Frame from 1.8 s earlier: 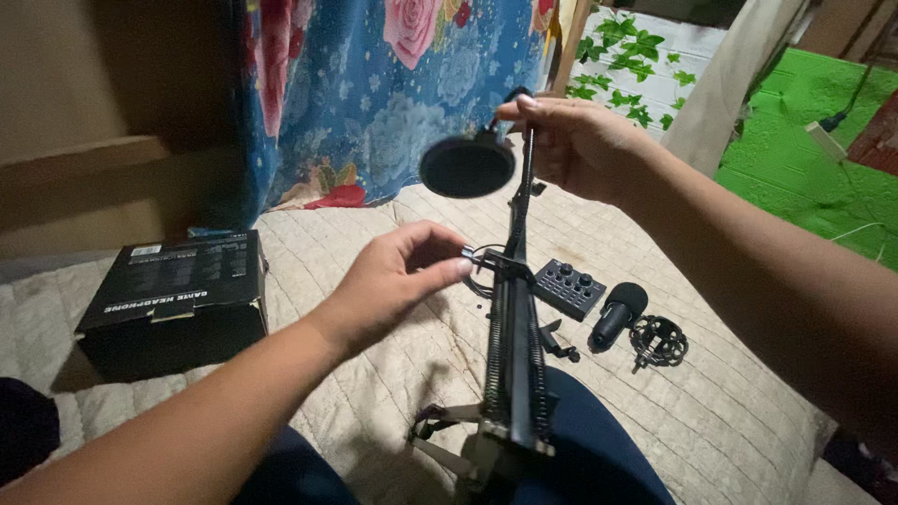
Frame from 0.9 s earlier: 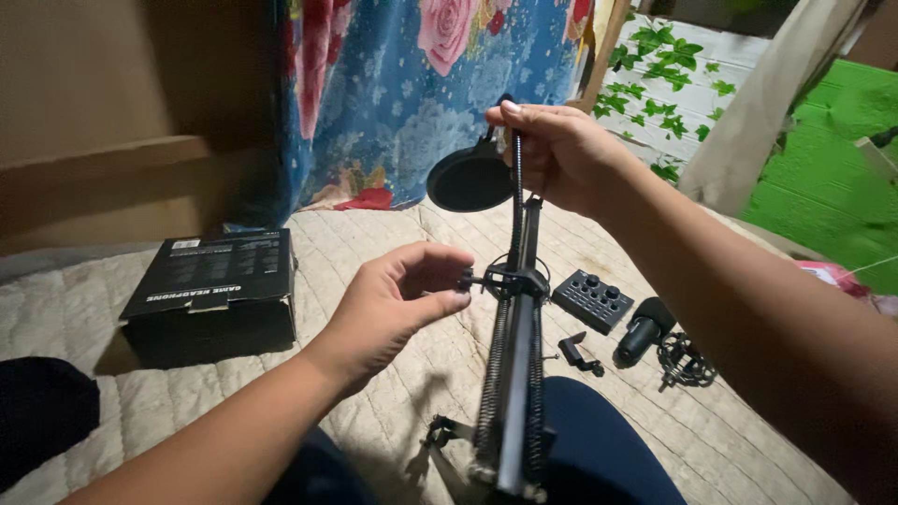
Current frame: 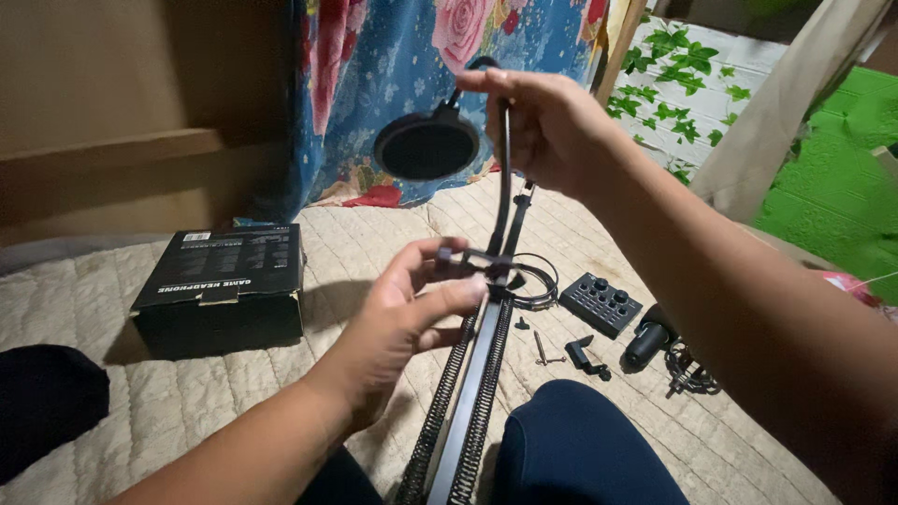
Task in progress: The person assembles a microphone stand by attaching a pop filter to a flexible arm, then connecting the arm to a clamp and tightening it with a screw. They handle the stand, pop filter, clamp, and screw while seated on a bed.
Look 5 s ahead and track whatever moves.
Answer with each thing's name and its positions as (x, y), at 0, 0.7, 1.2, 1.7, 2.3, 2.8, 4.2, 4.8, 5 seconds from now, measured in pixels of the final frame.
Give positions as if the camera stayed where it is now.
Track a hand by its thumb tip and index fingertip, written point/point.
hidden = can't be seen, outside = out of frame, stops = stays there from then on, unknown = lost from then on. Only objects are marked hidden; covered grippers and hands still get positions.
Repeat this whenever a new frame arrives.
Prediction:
round black pop filter with gooseneck: (427, 147) (434, 92) (381, 119) (310, 130) (335, 33) (362, 35) (256, 75) (281, 168) (289, 189)
spring-loaded microphone boom arm: (466, 393) (560, 443) outside stops
small black clamp with thumbscrew: (480, 261) (541, 254) (518, 304) (480, 343) (502, 392) (515, 392) (578, 268) hidden hidden
left hand: (479, 286)/(468, 251) (584, 452)/(570, 380) (460, 301)/(480, 317) (349, 102)/(377, 107) (384, 106)/(392, 102) (419, 119)/(424, 106) (321, 106)/(346, 121) (341, 186)/(368, 194) (329, 202)/(370, 214)
right hand: (497, 76)/(464, 83) (541, 31)/(491, 34) (521, 116)/(469, 126) (480, 196)/(437, 205) (441, 259)/(413, 280) (451, 256)/(426, 272) (559, 235)/(556, 248) (564, 283)/(573, 295) (568, 295)/(583, 316)

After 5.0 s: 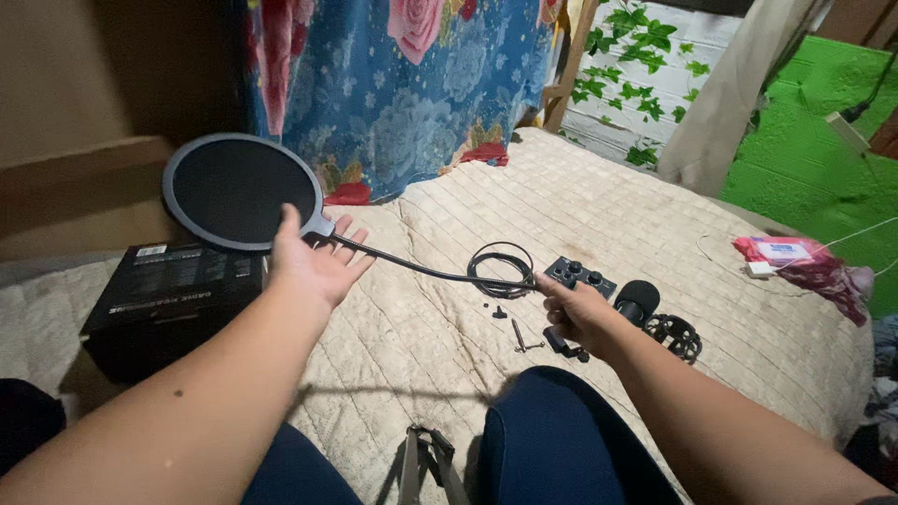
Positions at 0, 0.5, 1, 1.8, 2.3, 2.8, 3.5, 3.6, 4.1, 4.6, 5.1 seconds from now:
round black pop filter with gooseneck: (241, 192) (265, 237) (266, 274) (265, 311) (269, 312) (263, 319) (267, 295) (268, 278) (256, 208) (219, 191) (213, 228)
small black clamp with thumbscrew: hidden hidden hidden hidden hidden hidden hidden hidden hidden (566, 287) (532, 293)
left hand: (286, 202)/(332, 211) (214, 243)/(285, 246) (194, 287)/(256, 283) (198, 334)/(257, 320) (204, 337)/(262, 318) (206, 333)/(260, 320) (243, 312)/(275, 304) (246, 295)/(280, 287) (219, 228)/(263, 217) (183, 222)/(229, 204) (318, 249)/(323, 246)
right hand: (536, 275)/(553, 295) (572, 280)/(579, 316) (575, 299)/(572, 319) (570, 304)/(566, 321) (583, 302)/(569, 319) (578, 308)/(561, 321) (564, 309)/(573, 302) (561, 309)/(575, 299) (573, 272)/(575, 266) (585, 262)/(554, 269) (540, 273)/(520, 287)

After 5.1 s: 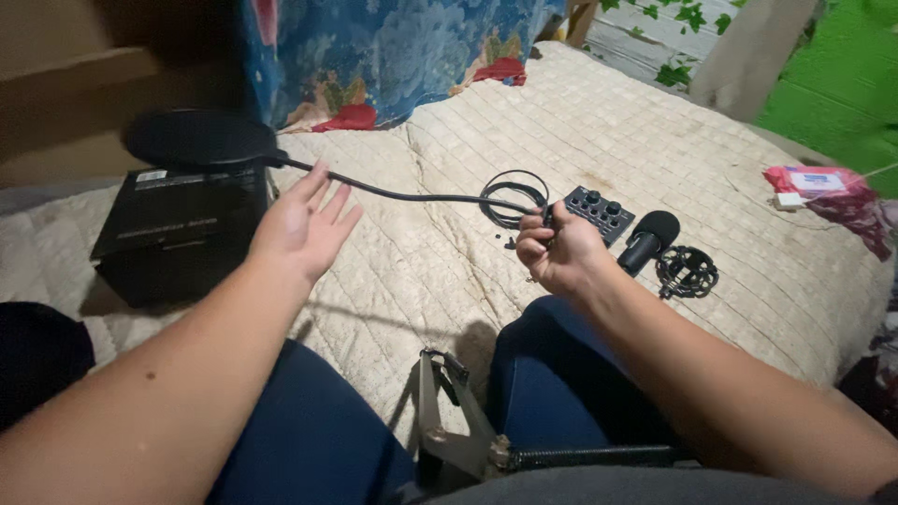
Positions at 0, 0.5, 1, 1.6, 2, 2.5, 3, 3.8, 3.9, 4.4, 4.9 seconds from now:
round black pop filter with gooseneck: (201, 139) (39, 213) (37, 257) (35, 309) (33, 343) (29, 337) (26, 332) (27, 339) stops
small black clamp with thumbscrew: (551, 220) (525, 202) (485, 191) (483, 190) (477, 211) (468, 216) (466, 213) (457, 195) (457, 195) (469, 208) (465, 208)
left hand: (321, 166)/(326, 165) (450, 210)/(447, 213) (450, 205)/(458, 211) (444, 202)/(443, 234) (441, 211)/(433, 234) (435, 219)/(427, 241) (430, 216)/(422, 238) (423, 194)/(420, 221) (423, 195)/(421, 221) (435, 210)/(430, 236) (426, 208)/(424, 232)
right hand: (562, 199)/(540, 213) (535, 180)/(514, 194) (515, 160)/(469, 191) (482, 221)/(469, 187) (498, 193)/(474, 218) (511, 176)/(483, 185) (492, 196)/(475, 184) (499, 203)/(485, 211) (498, 199)/(478, 210) (483, 173)/(464, 175) (483, 198)/(469, 185)

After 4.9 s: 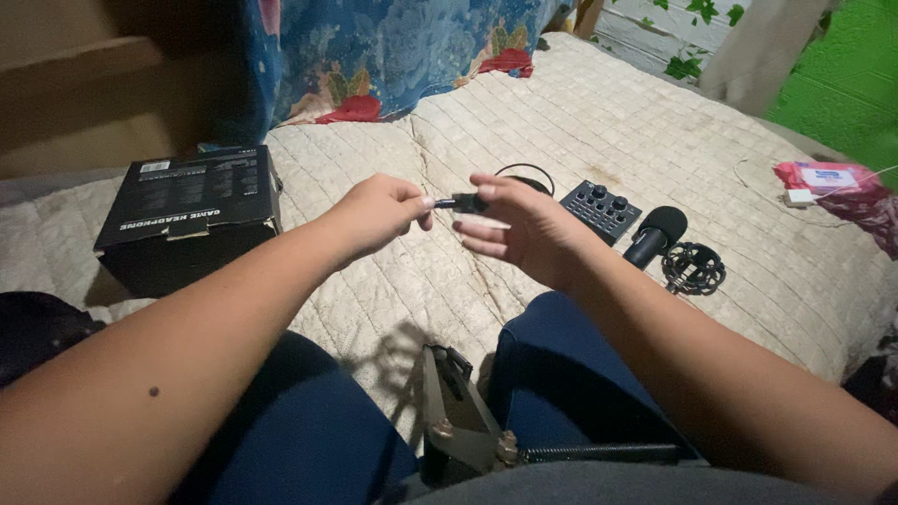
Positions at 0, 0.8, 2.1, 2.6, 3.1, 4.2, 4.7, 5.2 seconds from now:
round black pop filter with gooseneck: (39, 331) (28, 336) (36, 332) (23, 333) (38, 270) (44, 276) (50, 297) (33, 305)
small black clamp with thumbscrew: (469, 203) (472, 207) (473, 197) (475, 198) (504, 191) (517, 206) (543, 223) (505, 220)
left hand: (429, 204)/(427, 228) (437, 206)/(432, 232) (435, 197)/(435, 224) (437, 204)/(435, 230) (468, 194)/(457, 216) (456, 196)/(446, 219) (447, 212)/(439, 234) (436, 211)/(429, 234)
right hand: (487, 193)/(473, 181) (493, 186)/(461, 182) (481, 206)/(468, 212) (527, 125)/(462, 152) (524, 154)/(501, 143) (506, 218)/(513, 188) (553, 211)/(549, 221) (517, 226)/(510, 232)

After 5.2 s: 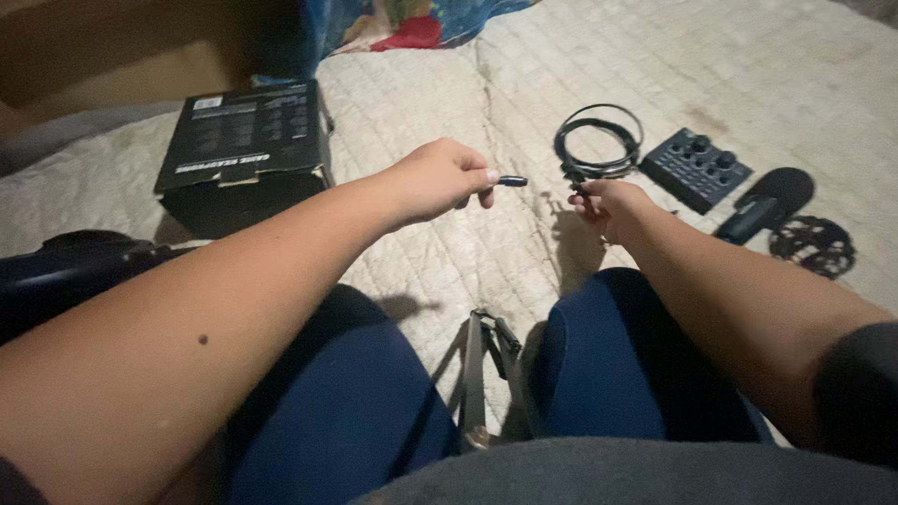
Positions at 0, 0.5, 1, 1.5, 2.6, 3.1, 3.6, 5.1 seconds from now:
round black pop filter with gooseneck: (59, 275) (46, 292) (62, 215) outside (283, 91) (266, 104) (309, 41) outside
small black clamp with thumbscrew: (577, 180) (558, 173) (557, 178) (556, 186) stops
left hand: (495, 178)/(484, 205) (479, 188)/(470, 213) (492, 192)/(480, 215) (507, 269)/(489, 263) (234, 96)/(296, 90) (205, 114)/(261, 120) (239, 41)/(315, 37) (646, 223)/(649, 212)
right hand: (590, 187)/(581, 194) (560, 180)/(557, 184) (540, 163)/(532, 170) (520, 275)/(492, 280) (615, 227)/(606, 244) (595, 230)/(604, 264) (605, 241)/(612, 274) (605, 219)/(582, 214)

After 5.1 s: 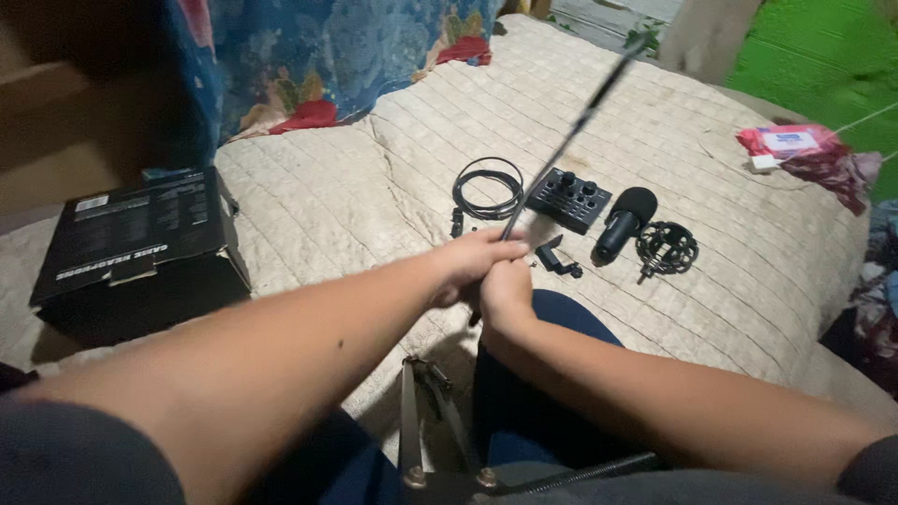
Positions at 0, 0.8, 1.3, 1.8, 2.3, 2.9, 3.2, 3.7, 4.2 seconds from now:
round black pop filter with gooseneck: (617, 70) (326, 125) (310, 126) (250, 137) (281, 232) (238, 224) (247, 232) (265, 232) (349, 155)
left hand: (531, 244)/(534, 236) (426, 251)/(417, 244) (376, 225)/(379, 221) (74, 143)/(192, 143) (219, 217)/(221, 211) (171, 201)/(191, 199) (190, 204)/(207, 205) (201, 199)/(213, 199) (254, 235)/(261, 242)
right hand: (502, 247)/(484, 247) (416, 266)/(406, 277) (429, 260)/(428, 284) (557, 267)/(572, 300) (550, 264)/(547, 288) (560, 263)/(562, 287) (534, 272)/(539, 291) (527, 276)/(535, 282) (538, 269)/(553, 294)

